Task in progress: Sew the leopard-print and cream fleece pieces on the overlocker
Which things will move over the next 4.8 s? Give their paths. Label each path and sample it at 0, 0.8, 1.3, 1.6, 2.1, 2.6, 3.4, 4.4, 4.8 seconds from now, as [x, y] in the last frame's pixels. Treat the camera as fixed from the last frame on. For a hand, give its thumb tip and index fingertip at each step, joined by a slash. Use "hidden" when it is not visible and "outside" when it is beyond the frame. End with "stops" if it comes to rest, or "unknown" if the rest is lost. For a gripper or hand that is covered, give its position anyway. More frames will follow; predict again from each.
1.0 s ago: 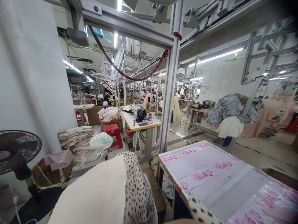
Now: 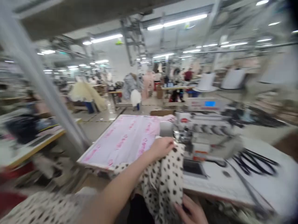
leopard-print fabric piece: [163, 180] [166, 178] [168, 178] [171, 180] [172, 177] [169, 175] [172, 175] [169, 166] [167, 166]
left hand: [177, 145]/[176, 148] [172, 146]/[171, 147] [175, 144]/[175, 144] [177, 145]/[176, 147] [177, 143]/[177, 143] [175, 141]/[176, 140] [176, 142]/[172, 144] [172, 134]/[170, 136] [171, 128]/[172, 127]
right hand: [176, 202]/[175, 204] [175, 202]/[179, 215] [180, 200]/[179, 203] [191, 154]/[188, 152] [186, 148]/[188, 148] [186, 144]/[187, 147] [183, 170]/[183, 175] [184, 175]/[192, 187] [183, 173]/[191, 183]

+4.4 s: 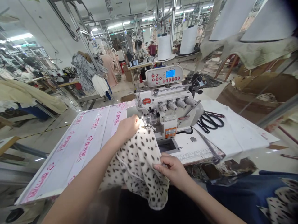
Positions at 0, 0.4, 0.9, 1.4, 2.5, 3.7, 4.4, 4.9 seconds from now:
leopard-print fabric piece: [139, 162] [138, 161] [138, 161] [134, 161] [125, 144] [117, 165] [132, 189] [135, 191]
cream fleece piece: hidden hidden hidden hidden [149, 174] [146, 187] [155, 204] [159, 209]
left hand: [137, 122]/[136, 124] [136, 115]/[137, 113] [136, 109]/[137, 107] [128, 111]/[126, 106] [122, 181]/[126, 171] [84, 216]/[97, 208] outside outside
right hand: [155, 165]/[165, 172] [154, 163]/[163, 168] [152, 155]/[160, 161] [152, 159]/[152, 163] [151, 187]/[150, 182] [146, 223]/[141, 213] outside outside

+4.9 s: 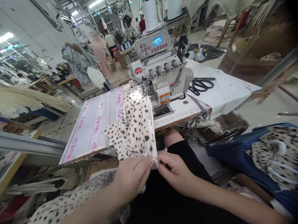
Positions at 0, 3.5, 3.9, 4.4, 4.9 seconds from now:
leopard-print fabric piece: [136, 129] [134, 112] [133, 111] [140, 108] [138, 108]
cream fleece piece: [153, 136] [117, 137] [120, 131] [126, 130] [129, 129]
left hand: [148, 166]/[153, 160] [116, 119]/[118, 117] [113, 100]/[113, 102] [144, 105]/[147, 102] [143, 105]/[146, 101]
right hand: [156, 163]/[154, 171] [158, 119]/[152, 123] [156, 120]/[151, 124] [156, 122]/[151, 126] [156, 117]/[151, 121]

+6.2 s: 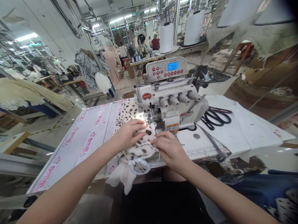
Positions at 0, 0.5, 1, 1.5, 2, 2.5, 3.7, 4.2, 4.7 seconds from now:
leopard-print fabric piece: [135, 134] [135, 132] [135, 132] [132, 128] [132, 130] [129, 129] [134, 122] [136, 123] [131, 126]
cream fleece piece: [122, 176] [122, 176] [123, 174] [122, 178] [127, 179] [143, 170] [146, 161] [151, 160] [153, 167]
left hand: [145, 133]/[147, 128] [144, 131]/[147, 127] [143, 125]/[145, 123] [138, 139]/[137, 130] [130, 156]/[129, 154] [131, 151]/[135, 140] [144, 135]/[143, 133] [147, 139]/[150, 135] [152, 139]/[153, 137]
right hand: [159, 145]/[153, 149] [157, 142]/[153, 146] [157, 134]/[152, 138] [155, 145]/[153, 140] [141, 150]/[141, 143] [144, 154]/[142, 143] [139, 160]/[142, 161] [152, 160]/[152, 167] [152, 162]/[155, 171]

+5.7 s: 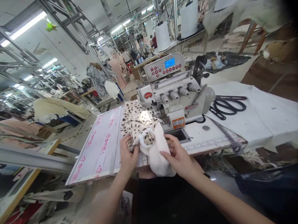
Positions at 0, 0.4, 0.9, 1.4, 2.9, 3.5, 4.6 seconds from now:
leopard-print fabric piece: [135, 124] [132, 134] [144, 143] [142, 138] [147, 150] [147, 148] [145, 147]
cream fleece piece: [160, 154] [157, 156] [164, 154] [160, 138] [172, 177] [174, 173] [172, 171]
left hand: [136, 145]/[133, 139] [132, 160]/[135, 159] [168, 181]/[163, 183] [157, 139]/[153, 141] [154, 129]/[157, 124] [153, 137]/[155, 127] [153, 131]/[157, 124]
right hand: [162, 152]/[161, 137] [154, 153]/[146, 141] [159, 150]/[165, 158] [157, 156]/[161, 163] [160, 155]/[163, 164] [161, 152]/[160, 146] [160, 149]/[172, 153]

